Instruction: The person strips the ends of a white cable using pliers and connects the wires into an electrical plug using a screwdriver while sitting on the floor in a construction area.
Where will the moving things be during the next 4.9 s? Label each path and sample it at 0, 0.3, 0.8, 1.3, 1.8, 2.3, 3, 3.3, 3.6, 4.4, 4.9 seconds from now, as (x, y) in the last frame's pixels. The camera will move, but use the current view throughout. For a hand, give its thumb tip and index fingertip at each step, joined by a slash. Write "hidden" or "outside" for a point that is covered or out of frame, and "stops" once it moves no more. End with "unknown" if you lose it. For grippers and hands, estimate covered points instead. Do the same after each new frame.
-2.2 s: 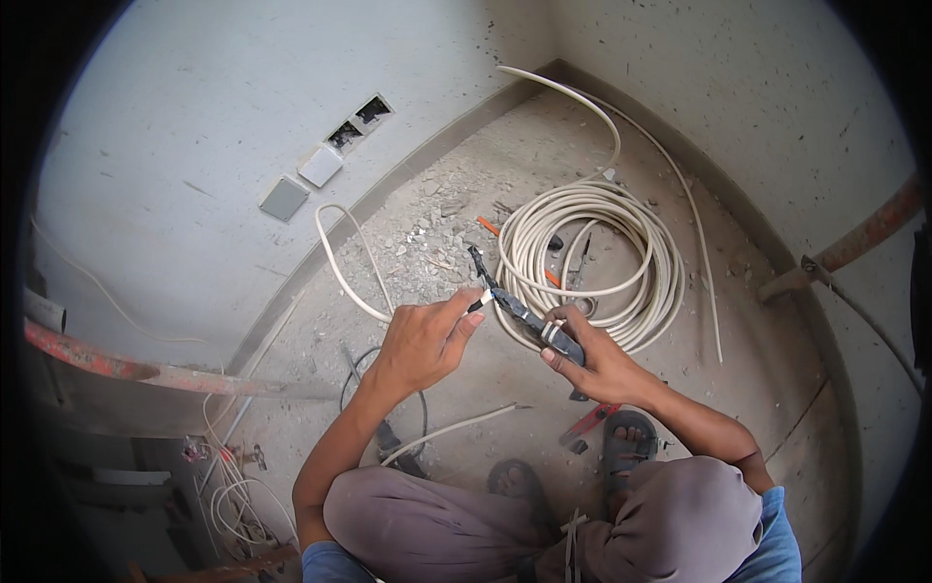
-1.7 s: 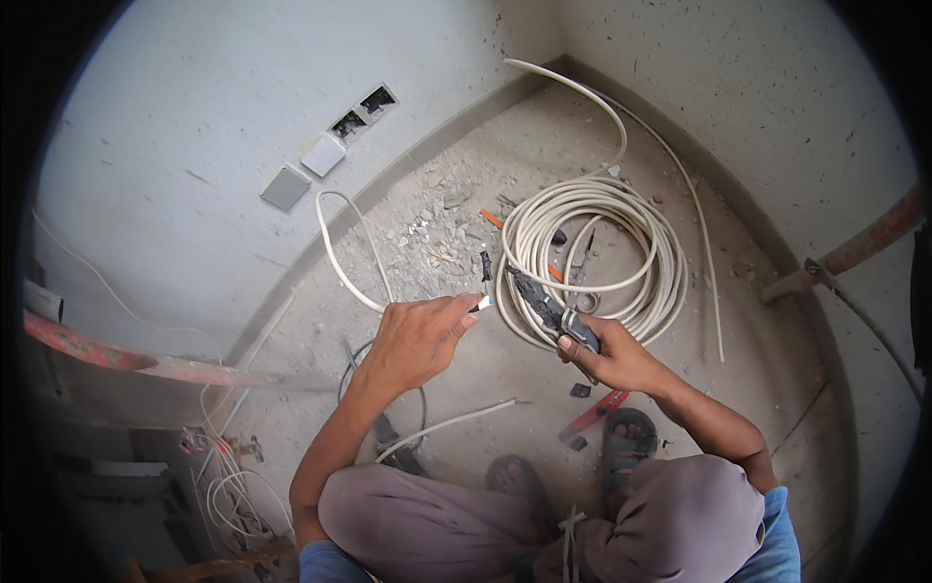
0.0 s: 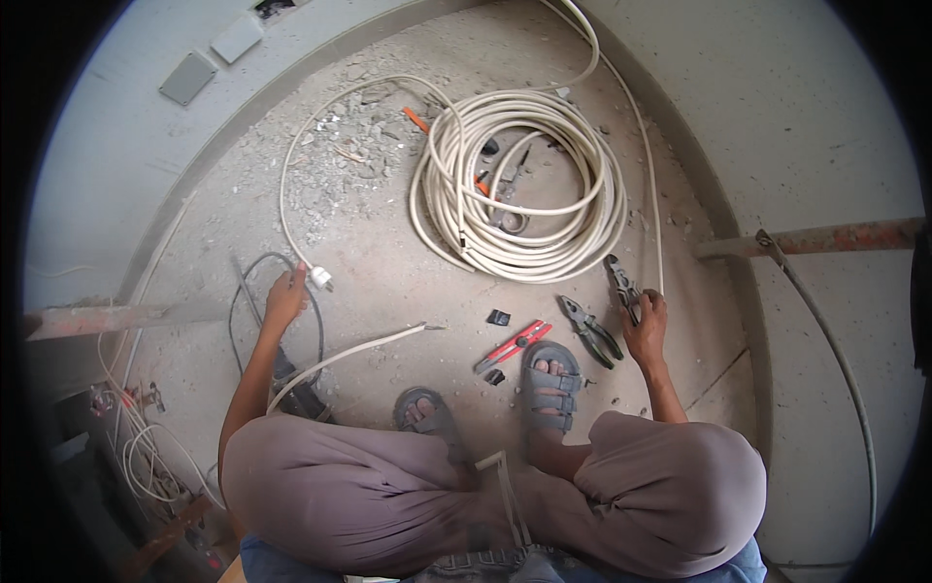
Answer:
gray-handled screwdriver: (517, 166) (517, 166) (517, 166) (496, 149) (516, 144) (564, 210) (472, 263) (469, 272) (524, 250) (599, 234) (503, 336)
white cable with plug: (300, 134) (307, 123) (301, 121) (272, 115) (220, 165) (300, 170) (233, 175) (266, 122) (319, 52) (317, 112) (536, 150)
white plug cover: (319, 275) (323, 271) (294, 300) (289, 294) (261, 290) (356, 346) (330, 290) (392, 268) (439, 268) (265, 320) (459, 351)
left hand: (306, 263)/(302, 282) (322, 261)/(319, 269) (279, 284)/(294, 272) (262, 283)/(283, 259) (234, 288)/(257, 246) (328, 332)/(356, 336) (346, 290)/(348, 281) (418, 257)/(400, 251) (452, 286)/(439, 262) (282, 295)/(292, 285) (455, 327)/(471, 339)
right hand: (627, 308)/(639, 298) (577, 314)/(578, 306) (508, 188)/(503, 181) (493, 152)/(499, 142) (538, 149)/(548, 134) (633, 225)/(620, 211) (558, 244)/(575, 210) (556, 274)/(586, 237) (604, 248)/(631, 219) (663, 227)/(668, 214) (552, 328)/(563, 294)

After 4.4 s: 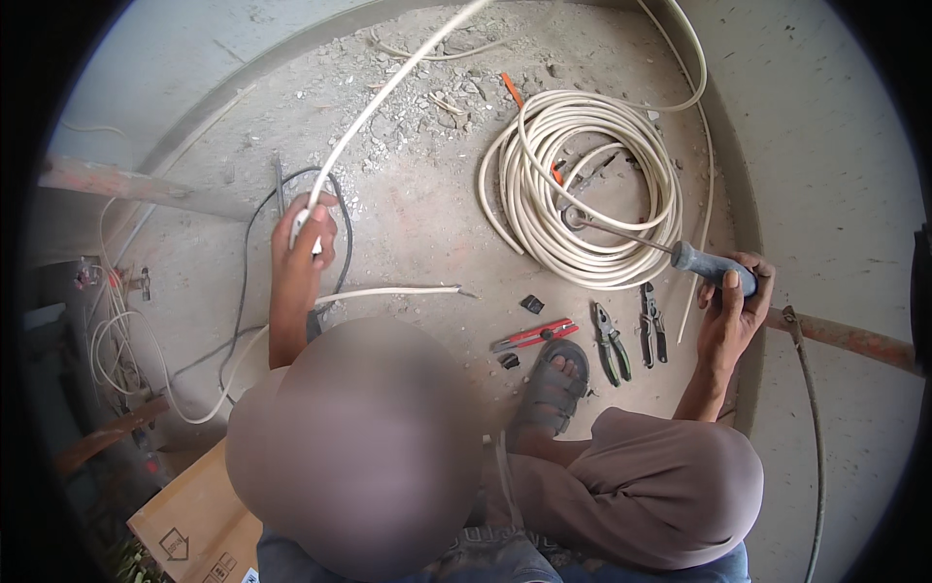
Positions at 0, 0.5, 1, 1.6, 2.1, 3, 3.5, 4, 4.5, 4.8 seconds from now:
gray-handled screwdriver: (681, 255) (585, 318) (558, 322) (545, 325) (544, 309) (550, 325) (547, 336) (545, 336) (543, 337) (551, 326)
white cable with plug: (437, 39) (635, 157) (624, 156) (621, 147) (618, 147) (620, 119) (597, 102) (569, 75) (598, 109) (607, 109)
white plug cover: (307, 230) (490, 323) (484, 329) (479, 334) (479, 335) (490, 330) hidden hidden hidden (482, 321)
left hand: (336, 209)/(347, 203) (494, 298)/(506, 316) (490, 304)/(504, 322) (485, 312)/(496, 328) (484, 313)/(496, 331) (495, 308)/(503, 323) (493, 290)/(505, 298) (493, 269)/(503, 276) (492, 288)/(501, 293) (493, 305)/(495, 309)
right hand: (732, 270)/(737, 260) (613, 327)/(635, 299) (583, 332)/(597, 304) (582, 350)/(567, 321) (573, 321)/(570, 292) (582, 350)/(566, 326) (556, 340)/(548, 307) (560, 328)/(536, 305) (546, 338)/(540, 296) (565, 346)/(548, 305)

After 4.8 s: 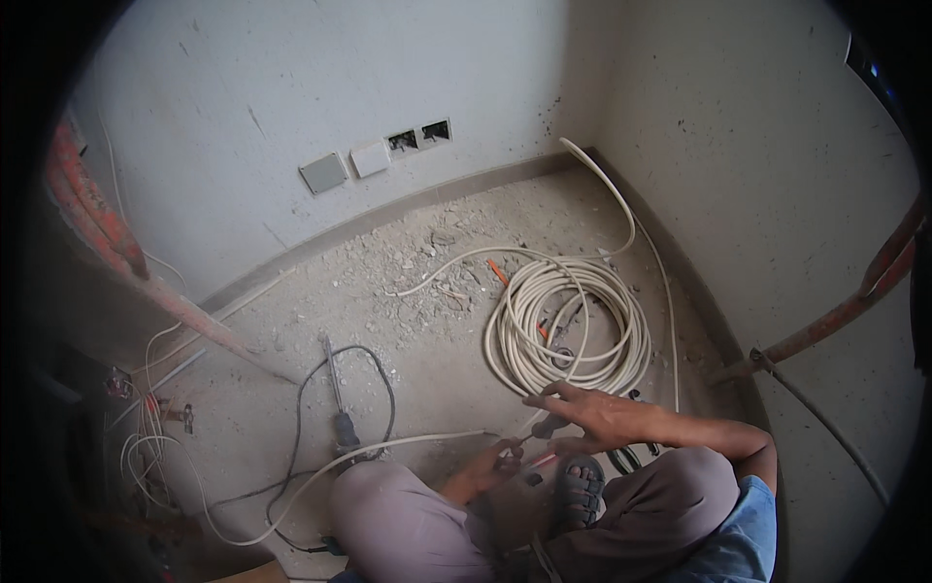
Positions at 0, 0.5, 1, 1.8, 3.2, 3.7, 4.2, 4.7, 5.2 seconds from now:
gray-handled screwdriver: (546, 426) (556, 438) (545, 433) (542, 436) (590, 438) stops
white cable with plug: (568, 274) (579, 281) (579, 289) (577, 290) (582, 292) (579, 294) (595, 312) (582, 310) (494, 424)
white plug cover: (508, 455) (515, 457) (514, 460) (513, 462) (516, 458) (516, 461) (536, 473) (521, 472) (565, 352)
left hand: (514, 441)/(517, 444) (516, 442)/(528, 450) (517, 443)/(527, 451) (520, 446)/(526, 451) (510, 441)/(525, 453) (512, 446)/(527, 465) (533, 480)/(529, 493) (512, 464)/(521, 474) (363, 489)/(354, 491)
right hand: (562, 441)/(544, 416) (571, 443)/(573, 425) (572, 439)/(557, 427) (564, 449)/(546, 429) (526, 457)/(519, 445) (541, 438)/(539, 428) (551, 474)/(542, 466) (530, 479)/(517, 462) (579, 354)/(567, 339)

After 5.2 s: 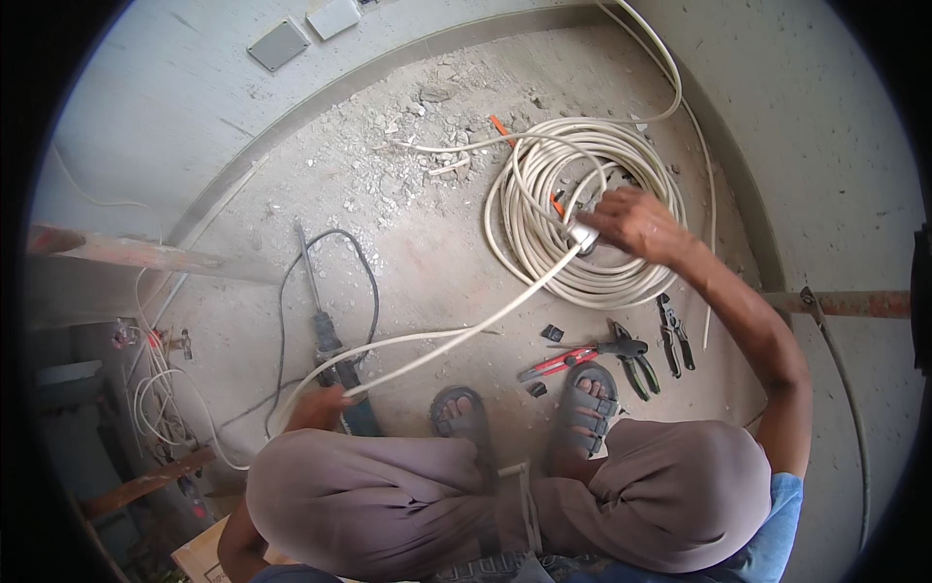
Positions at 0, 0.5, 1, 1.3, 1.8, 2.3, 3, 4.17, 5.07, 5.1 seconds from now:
gray-handled screwdriver: (601, 348) (601, 348) (601, 348) (601, 348) (601, 348) (601, 348) (601, 348) (601, 348) (607, 330) (603, 328)
white cable with plug: (488, 322) (442, 253) (435, 309) (385, 340) (432, 380) (391, 405) (355, 389) (431, 149) (403, 177) (400, 178)
white plug cover: (582, 235) (687, 156) (617, 159) (581, 170) (568, 198) (662, 154) hidden (499, 373) stops
left hand: (345, 399)/(337, 401) (205, 395)/(202, 401) (270, 384)/(256, 364) (525, 242)/(520, 220) (533, 260)/(539, 284) (539, 322)/(541, 346) (511, 265)/(523, 246) (433, 334)/(439, 322) (415, 367)/(444, 360) (411, 365)/(441, 358)
right hand: (602, 239)/(586, 217) (701, 159)/(691, 139) (637, 167)/(616, 145) (603, 169)/(581, 145) (610, 185)/(590, 145) (648, 152)/(633, 172) (471, 371)/(462, 360) (527, 338)/(519, 330) (642, 305)/(636, 312) (635, 308)/(630, 312)

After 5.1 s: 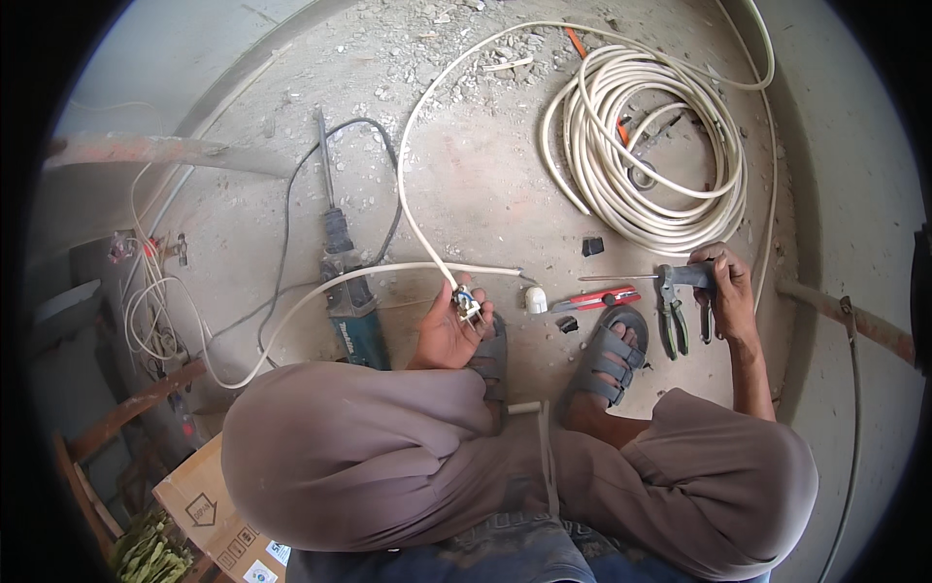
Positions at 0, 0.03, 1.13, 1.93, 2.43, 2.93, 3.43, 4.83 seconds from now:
gray-handled screwdriver: (667, 275) (665, 273) (559, 308) (556, 282) (559, 276) (568, 293) (569, 288) (548, 302)
white cable with plug: (454, 64) (451, 64) (463, 37) (475, 44) (476, 44) (480, 47) (470, 46) (466, 47)
left hand: (436, 281)/(472, 276) (433, 278)/(469, 273) (447, 253)/(485, 270) (457, 260)/(486, 279) (453, 253)/(485, 272) (458, 255)/(490, 276) (460, 257)/(494, 275) (465, 257)/(498, 276)
right hand: (705, 259)/(694, 264) (700, 259)/(690, 262) (589, 340)/(594, 308) (587, 321)/(572, 265) (593, 299)/(586, 264) (609, 324)/(573, 297) (620, 312)/(592, 275) (601, 343)/(584, 308)

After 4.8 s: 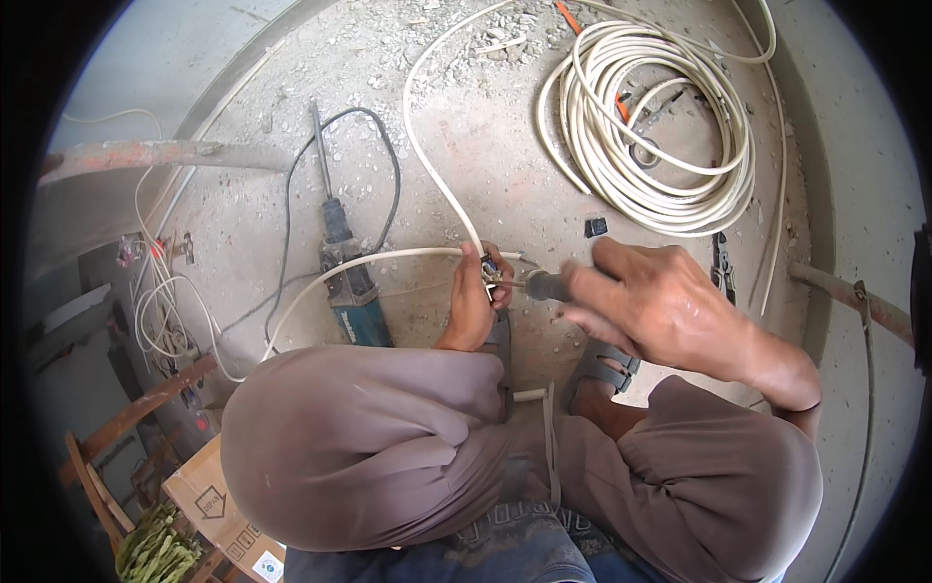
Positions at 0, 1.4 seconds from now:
gray-handled screwdriver: (543, 286) (558, 268)
white cable with plug: (454, 29) (436, 34)
left hand: (463, 241)/(498, 260) (444, 239)/(486, 254)
right hand: (600, 329)/(582, 291) (609, 291)/(598, 259)

